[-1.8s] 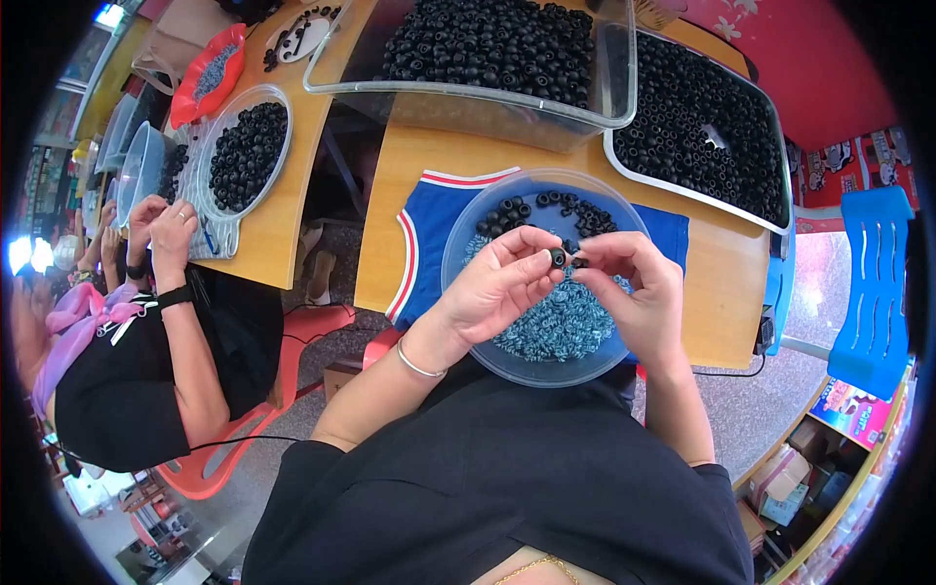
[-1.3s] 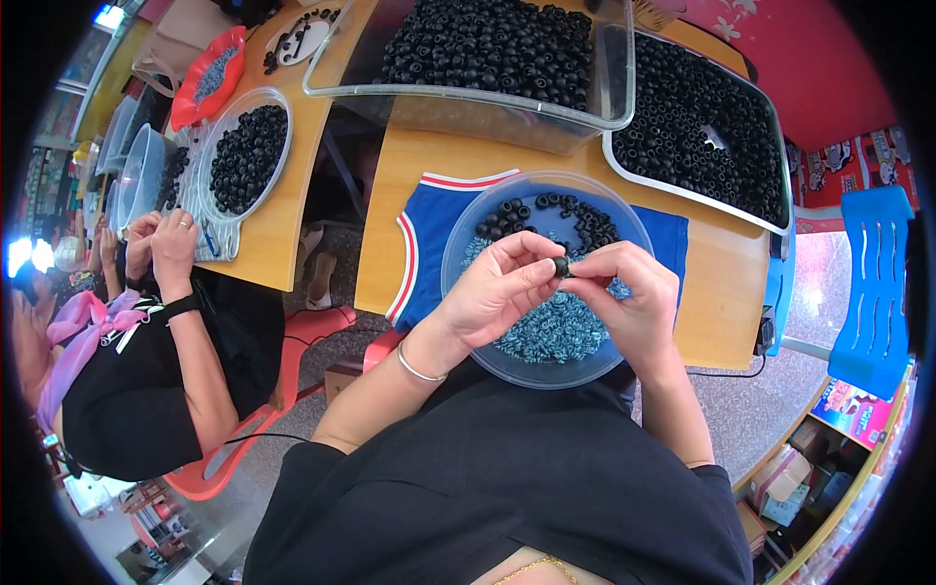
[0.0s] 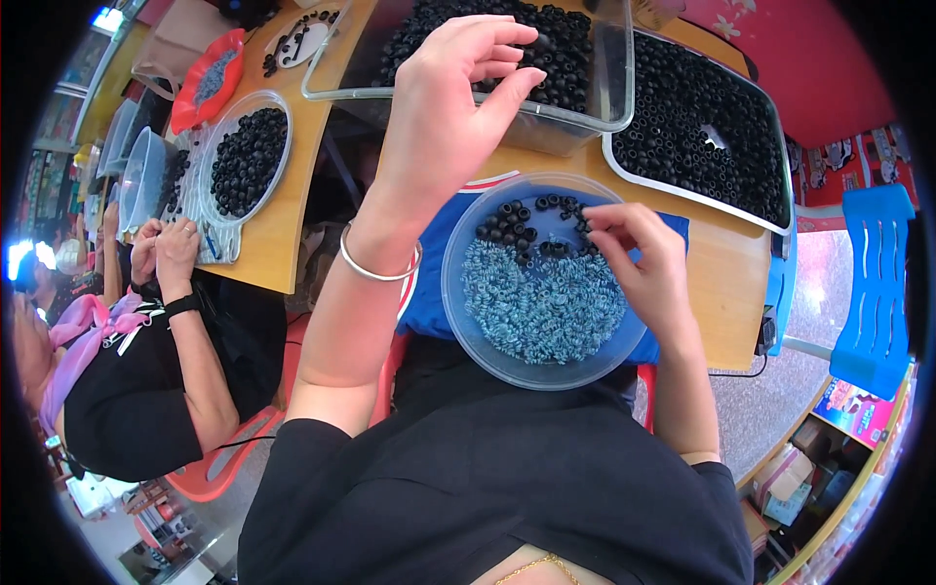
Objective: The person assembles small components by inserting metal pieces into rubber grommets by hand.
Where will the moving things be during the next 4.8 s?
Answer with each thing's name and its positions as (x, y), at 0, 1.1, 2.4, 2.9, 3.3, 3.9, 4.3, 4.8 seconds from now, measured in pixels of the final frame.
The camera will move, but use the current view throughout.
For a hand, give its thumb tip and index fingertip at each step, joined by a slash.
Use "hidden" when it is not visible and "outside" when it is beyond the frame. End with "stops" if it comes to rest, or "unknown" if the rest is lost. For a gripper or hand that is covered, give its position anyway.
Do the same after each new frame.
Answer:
small metal spring: hidden (563, 253) (565, 250) (573, 280) (573, 281) (572, 274) (577, 261) (576, 255)
left hand: (539, 68)/(534, 43) (556, 257)/(562, 243) (555, 258)/(555, 242) (574, 284)/(562, 281) (571, 262)/(554, 296) (566, 247)/(553, 288) (564, 245)/(570, 283) (576, 263)/(570, 265)
right hand: (599, 234)/(600, 207) (568, 255)/(577, 247) (582, 253)/(583, 239) (586, 284)/(589, 274) (584, 288)/(594, 283) (583, 277)/(584, 261) (583, 266)/(590, 253) (578, 262)/(588, 247)

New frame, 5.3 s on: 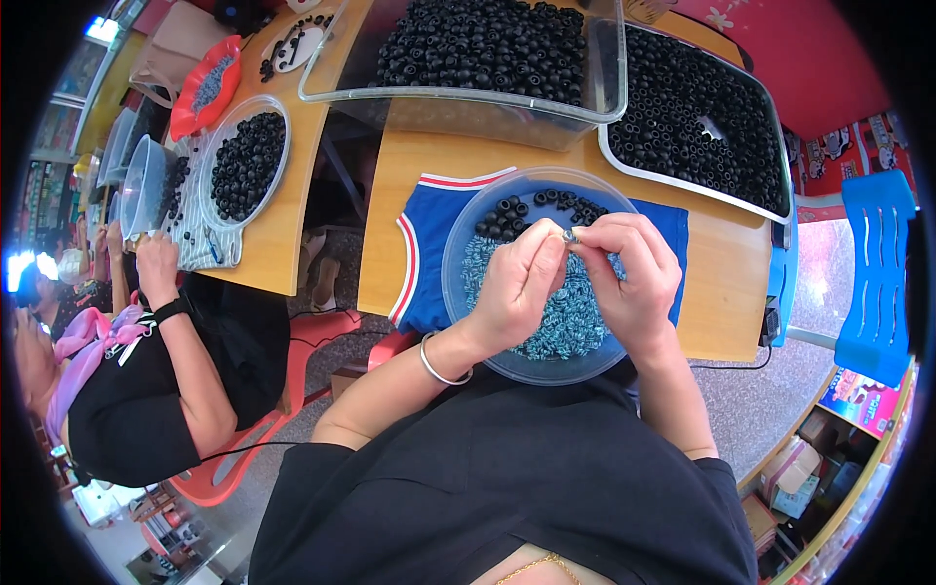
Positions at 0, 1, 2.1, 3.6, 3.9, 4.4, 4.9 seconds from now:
small metal spring: (569, 237) (567, 238) (566, 238) (555, 258) (559, 264) (563, 283) (570, 281)
left hand: (564, 236)/(562, 264) (564, 242)/(557, 241) (567, 248)/(554, 241) (563, 261)/(553, 249) (559, 264)/(549, 253) (557, 282)/(557, 266) (561, 294)/(566, 265)
right hand: (582, 240)/(591, 229) (575, 242)/(582, 232) (574, 239)/(581, 229) (574, 253)/(586, 244) (576, 257)/(581, 251) (572, 271)/(574, 280) (573, 267)/(566, 279)

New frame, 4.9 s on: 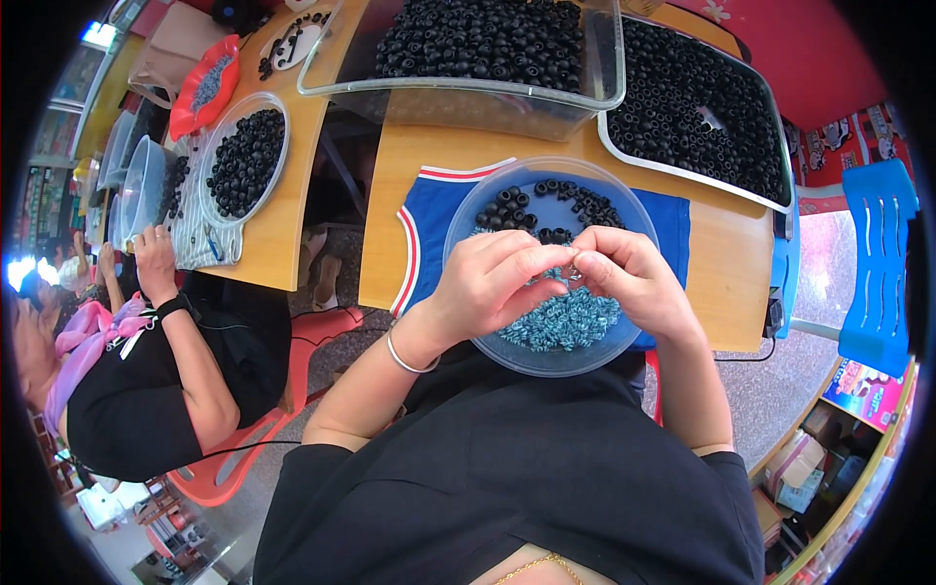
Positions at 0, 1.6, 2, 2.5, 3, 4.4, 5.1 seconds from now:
small metal spring: (572, 269) (561, 269) (555, 288) (550, 304) (548, 294) (547, 259) (533, 262)
left hand: (564, 283)/(568, 253) (556, 273)/(557, 256) (552, 293)/(553, 276) (550, 315)/(549, 294) (551, 309)/(545, 275) (550, 271)/(544, 248) (538, 271)/(537, 243)
right hand: (575, 255)/(568, 268) (571, 266)/(571, 256) (569, 288)/(571, 275) (568, 308)/(568, 295) (572, 297)/(568, 292) (561, 260)/(562, 249) (554, 263)/(552, 249)

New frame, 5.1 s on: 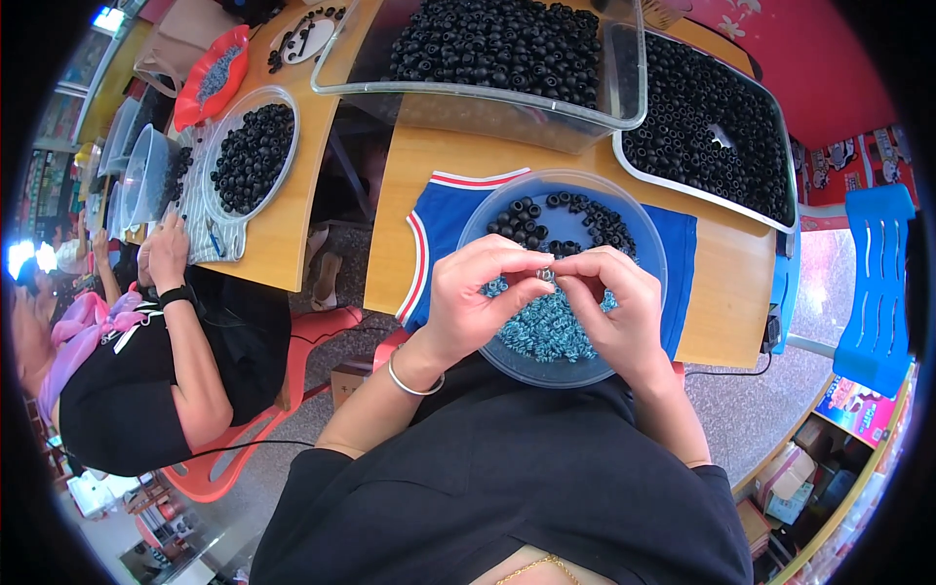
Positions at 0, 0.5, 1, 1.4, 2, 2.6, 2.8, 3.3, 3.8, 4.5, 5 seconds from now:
small metal spring: (546, 275) (540, 281) (550, 279) (548, 284) (553, 276) (551, 277) (553, 277) (644, 237) (625, 235) (580, 251) (561, 248)
left hand: (550, 284)/(551, 257) (551, 294)/(549, 269) (552, 299)/(551, 271) (547, 295)/(543, 268) (544, 283)/(543, 269) (553, 283)/(541, 266) (544, 277)/(535, 270) (526, 258)/(521, 271) (553, 243)/(558, 221) (559, 238)/(562, 223) (548, 244)/(562, 225)
right hand: (566, 277)/(565, 263) (567, 285)/(564, 271) (565, 284)/(568, 271) (560, 288)/(556, 261) (558, 285)/(565, 264) (559, 281)/(571, 266) (560, 279)/(569, 267) (653, 235)/(630, 226) (641, 230)/(618, 227) (595, 255)/(598, 240) (590, 252)/(603, 236)

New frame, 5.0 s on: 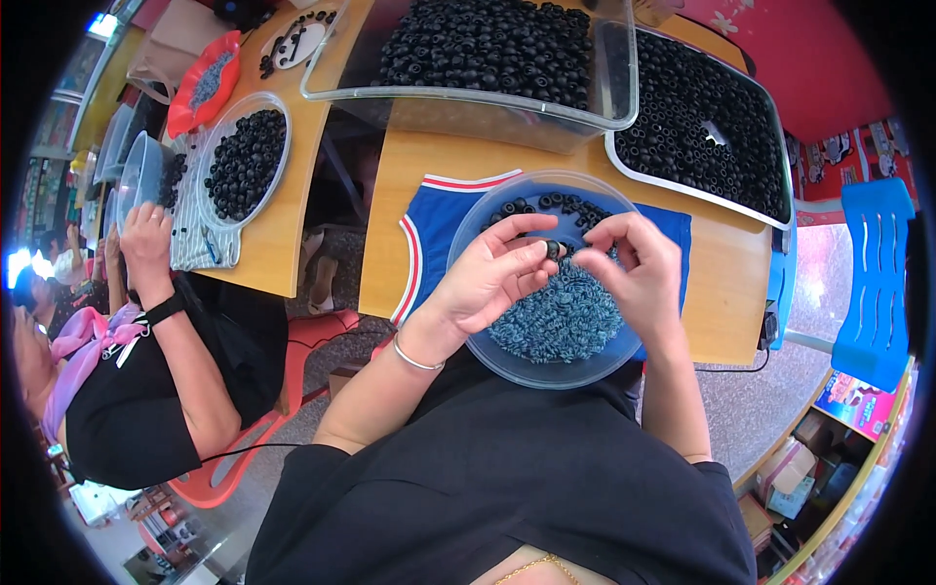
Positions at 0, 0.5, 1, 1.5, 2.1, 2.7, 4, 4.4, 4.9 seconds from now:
black rubber grommet: (553, 250) (542, 248) (543, 254) (552, 265) (552, 268) (558, 282) hidden hidden hidden
black rubber grommet: hidden hidden hidden hidden hidden hidden (530, 234) (512, 240) (541, 260)
small metal spring: hidden hidden hidden hidden hidden hidden hidden (579, 236) (567, 261)
left hand: (541, 246)/(554, 227) (530, 240)/(550, 226) (529, 245)/(550, 228) (537, 258)/(550, 242) (537, 258)/(553, 245) (554, 274)/(552, 230) (532, 248)/(535, 229) (506, 240)/(510, 221) (534, 259)/(543, 237)
right hand: (583, 253)/(597, 237) (591, 230)/(592, 216) (578, 263)/(574, 234) (563, 278)/(579, 265) (556, 285)/(576, 269) (548, 300)/(555, 262) (594, 248)/(589, 237) (575, 241)/(564, 226) (590, 249)/(574, 241)

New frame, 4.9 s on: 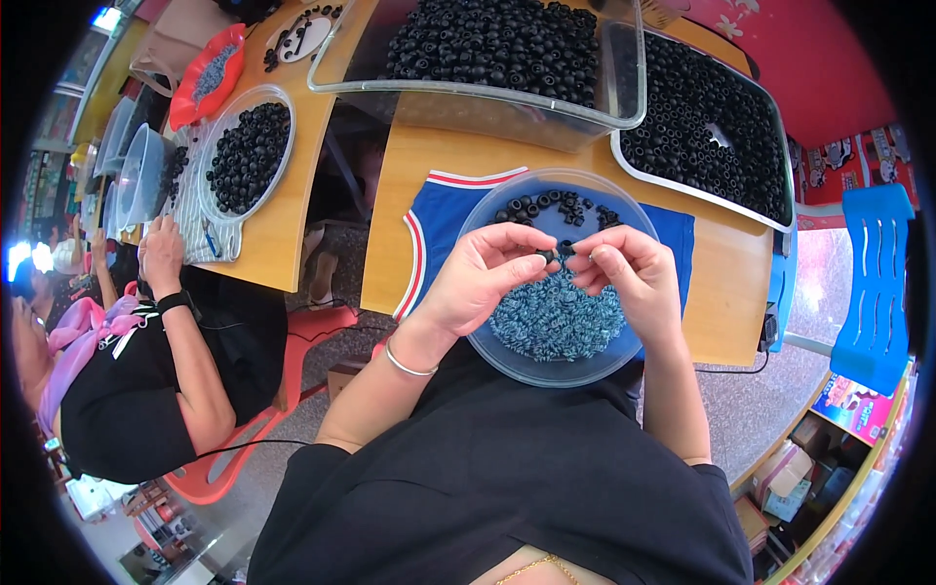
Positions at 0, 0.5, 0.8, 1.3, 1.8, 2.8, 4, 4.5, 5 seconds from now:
black rubber grommet: (546, 257) (557, 274) (543, 255) (533, 253) (549, 250) (557, 250) (549, 52) hidden hidden
small metal spring: (572, 259) (561, 272) (543, 253) hidden hidden hidden hidden hidden hidden
left hand: (538, 256)/(548, 235) (552, 284)/(554, 258) (539, 260)/(543, 240) (526, 246)/(539, 230) (535, 243)/(553, 226) (540, 245)/(557, 227) (545, 86)/(544, 57) (537, 248)/(549, 235) (534, 242)/(543, 234)
right hand: (595, 247)/(579, 239) (563, 279)/(578, 265) (598, 235)/(598, 216) (579, 228)/(579, 212) (598, 242)/(591, 228) (569, 260)/(583, 246) (594, 224)/(593, 199) (587, 247)/(579, 235) (578, 240)/(575, 228)

